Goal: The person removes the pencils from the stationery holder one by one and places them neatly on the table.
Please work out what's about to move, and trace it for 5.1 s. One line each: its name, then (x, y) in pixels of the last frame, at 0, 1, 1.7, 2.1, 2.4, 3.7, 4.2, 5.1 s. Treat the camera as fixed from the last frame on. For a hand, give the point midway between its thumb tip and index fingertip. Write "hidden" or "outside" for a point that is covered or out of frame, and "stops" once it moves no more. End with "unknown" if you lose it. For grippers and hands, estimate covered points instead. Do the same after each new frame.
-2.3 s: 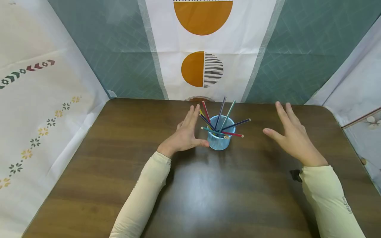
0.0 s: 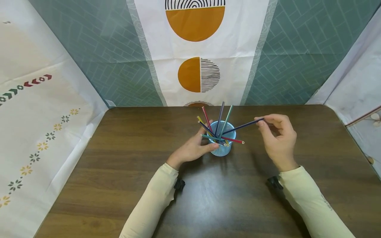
dark blue pencil: (242, 126) (269, 122) (282, 128) (282, 131) (274, 139) (259, 157) (260, 160) (261, 161)
right hand: (262, 121) (299, 109) (308, 106) (303, 107) (287, 112) (261, 135) stops

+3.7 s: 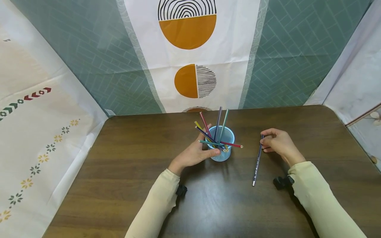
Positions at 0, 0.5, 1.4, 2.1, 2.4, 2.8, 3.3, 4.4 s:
red pencil: (230, 144) (230, 144) (230, 144) (230, 144) (231, 144) (233, 142) (239, 138) (245, 134)
right hand: (259, 138) (259, 141) (259, 138) (240, 144) (237, 148) (240, 145) (250, 137) (260, 128)

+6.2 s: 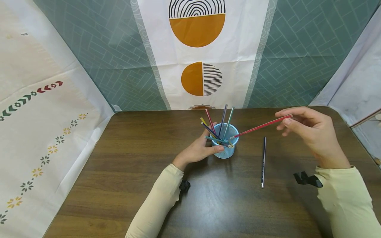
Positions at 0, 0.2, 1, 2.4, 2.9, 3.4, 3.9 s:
red pencil: (261, 127) (262, 126) (269, 124) (283, 133) (276, 150) (273, 165) (270, 166)
right hand: (283, 119) (284, 118) (294, 116) (293, 116) (279, 123) (272, 139) (271, 141)

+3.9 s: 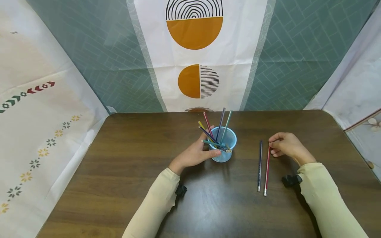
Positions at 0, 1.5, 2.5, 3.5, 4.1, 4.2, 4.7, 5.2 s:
yellow pencil: hidden hidden hidden (236, 142) (244, 137) (246, 136) (254, 133) (264, 130)
right hand: (268, 143) (269, 142) (245, 141) (239, 142) (254, 131) (256, 130) (270, 124) (283, 119)

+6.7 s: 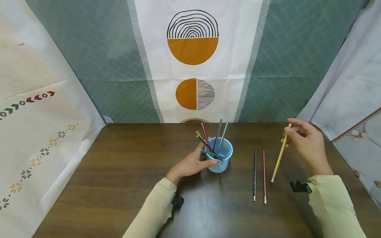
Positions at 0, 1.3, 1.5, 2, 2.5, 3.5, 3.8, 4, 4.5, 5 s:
yellow pencil: (282, 153) (281, 176) (280, 178) (279, 178) (278, 176) (275, 175) (275, 175) (277, 175) (277, 175) (270, 180)
right hand: (285, 125) (275, 151) (274, 154) (272, 154) (271, 152) (271, 152) (271, 152) (271, 152) (271, 151) (245, 150)

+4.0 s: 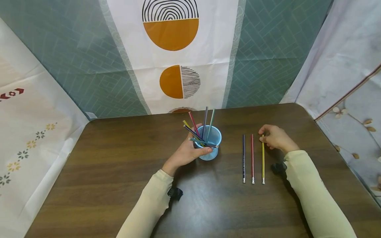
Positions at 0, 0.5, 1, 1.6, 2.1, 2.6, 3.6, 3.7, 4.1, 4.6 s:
yellow pencil: (263, 159) (263, 159) (250, 166) stops
dark blue pencil: (210, 145) (210, 145) (210, 145) (209, 146) (215, 142) (223, 139) (237, 130) (238, 129) (243, 126) (259, 128)
right hand: (259, 137) (258, 136) (231, 137) (212, 150) (223, 142) (236, 133) (253, 121) (255, 120) (262, 118) (267, 116)

